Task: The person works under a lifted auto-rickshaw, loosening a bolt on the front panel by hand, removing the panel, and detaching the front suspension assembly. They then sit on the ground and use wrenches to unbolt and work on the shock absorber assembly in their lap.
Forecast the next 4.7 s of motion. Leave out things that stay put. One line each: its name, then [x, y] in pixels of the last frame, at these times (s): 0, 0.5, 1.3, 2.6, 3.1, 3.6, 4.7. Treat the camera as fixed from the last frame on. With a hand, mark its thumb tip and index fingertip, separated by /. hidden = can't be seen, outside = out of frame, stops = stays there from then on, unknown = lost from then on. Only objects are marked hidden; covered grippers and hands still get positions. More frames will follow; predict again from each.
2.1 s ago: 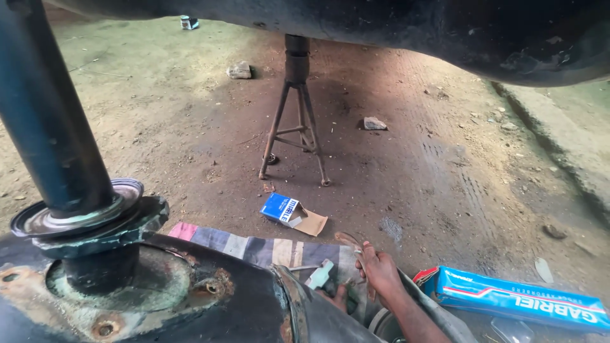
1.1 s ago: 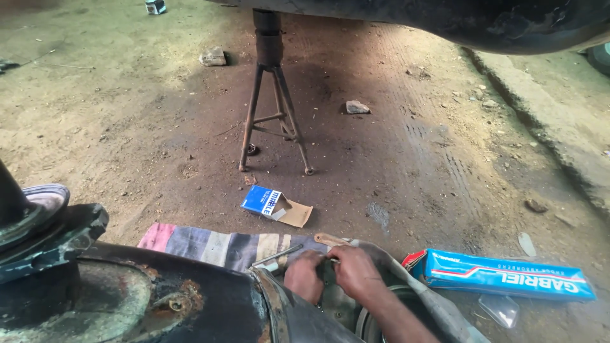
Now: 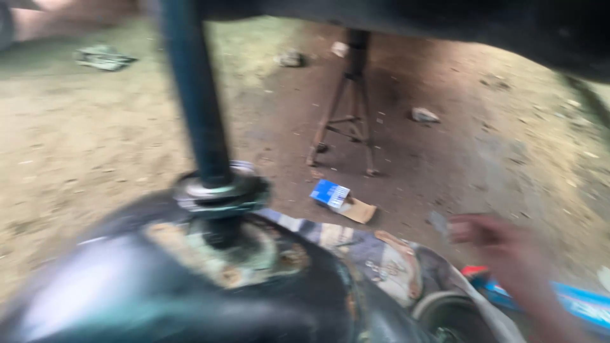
black mudguard panel: [181, 291] [181, 291] outside outside outside outside outside
front fork and suspension assembly: [221, 205] [221, 205] [261, 246] [82, 253] [40, 249] outside outside
right hand: [468, 247]/[455, 226] [338, 26]/outside outside outside outside outside outside/[34, 316]

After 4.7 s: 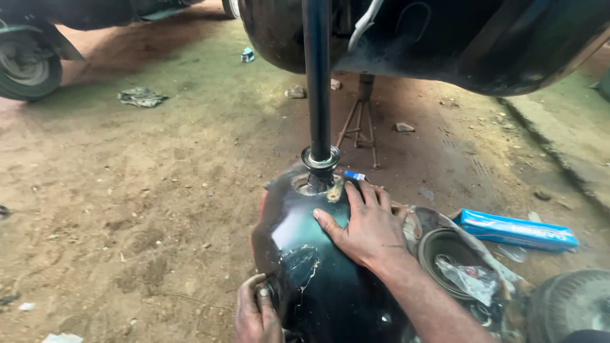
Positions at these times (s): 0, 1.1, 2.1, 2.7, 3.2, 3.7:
left hand: [261, 290]/[260, 277] [249, 285]/[248, 268] [249, 295]/[253, 270] [245, 288]/[246, 268] [259, 291]/[258, 283] [251, 234]/[238, 227]
right hand: [316, 217]/[351, 182] [299, 124]/[305, 127] [305, 124]/[310, 127] [306, 124]/[311, 129] [308, 126]/[313, 127] [301, 129]/[310, 127]

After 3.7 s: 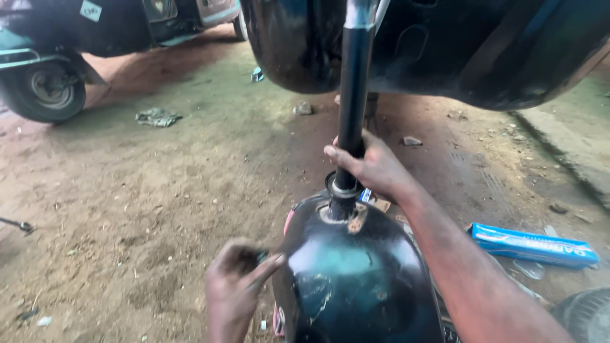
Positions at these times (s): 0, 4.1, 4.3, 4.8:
black mudguard panel: [353, 276] [333, 52] [367, 76] [241, 150]
front fork and suspension assembly: [344, 192] hidden hidden [450, 183]
left hand: [280, 260]/[266, 253] [344, 240]/[337, 207] [421, 223]/[405, 186] [451, 188]/[423, 158]
right hand: [328, 150]/[336, 147] [426, 94]/[395, 82] [476, 52]/[424, 37] [323, 121]/[299, 134]

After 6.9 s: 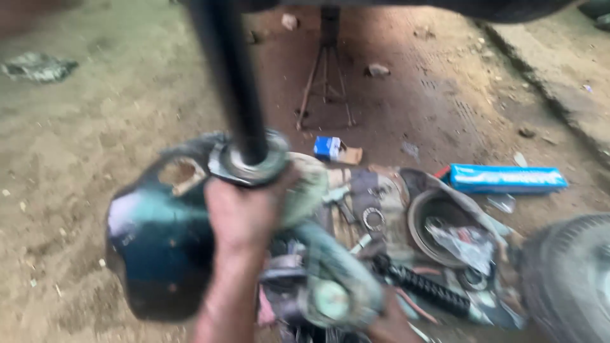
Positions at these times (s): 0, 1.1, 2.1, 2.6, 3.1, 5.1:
front fork and suspension assembly: [272, 191] [347, 175] [355, 157] stops
black rag: [258, 216] [258, 216] [258, 216] [258, 216] [258, 216] [287, 309]
left hand: [295, 173]/[272, 156] [367, 167]/[336, 163] [319, 296]/[309, 281] outside outside [284, 310]/[279, 308]
right hand: [364, 318]/[371, 285] [433, 302]/[418, 263] outside outside outside unknown

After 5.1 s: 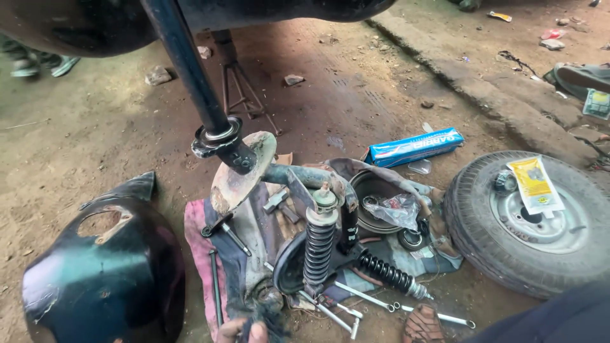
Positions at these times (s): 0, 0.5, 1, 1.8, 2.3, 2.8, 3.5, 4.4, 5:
black rag: [255, 322] outside outside [326, 255] [328, 243] [335, 241] [333, 241] [326, 238] [331, 245]
left hand: [257, 326]/[252, 325] [204, 318]/[199, 327] outside/[375, 322] [351, 186]/[346, 178] [350, 193]/[348, 177] [353, 191]/[343, 174] [351, 189]/[331, 180] [346, 198]/[334, 187] [350, 201]/[339, 190]

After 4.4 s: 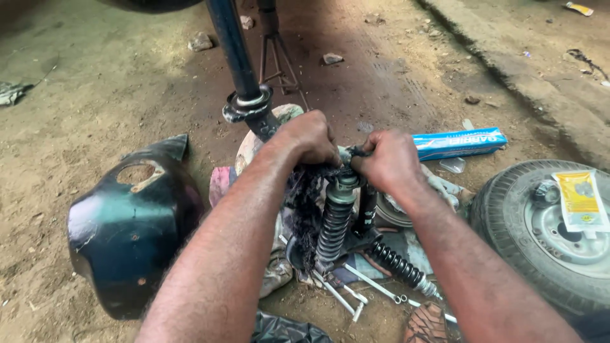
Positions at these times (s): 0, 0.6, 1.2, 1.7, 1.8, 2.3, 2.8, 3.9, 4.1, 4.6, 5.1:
black rag: [305, 195] [307, 203] [311, 195] [310, 199] [310, 198] [349, 183] [351, 256] [345, 255] [351, 258] [350, 256] [336, 226]
left hand: [337, 166]/[330, 154] [340, 169]/[333, 157] [343, 160]/[330, 143] [350, 181]/[335, 166] [350, 173]/[336, 163] [341, 191]/[337, 192] [350, 191]/[346, 200] [350, 191]/[348, 190] [353, 192]/[349, 198] [352, 193]/[347, 199] [332, 167]/[334, 155]
right hand: [355, 165]/[366, 159] [360, 170]/[368, 165] [366, 166]/[374, 163] [375, 143]/[380, 138] [370, 141]/[371, 133] [357, 183]/[351, 171] [362, 190]/[354, 175] [362, 191]/[356, 179] [351, 182]/[346, 169] [352, 179]/[347, 168] [369, 143]/[366, 124]

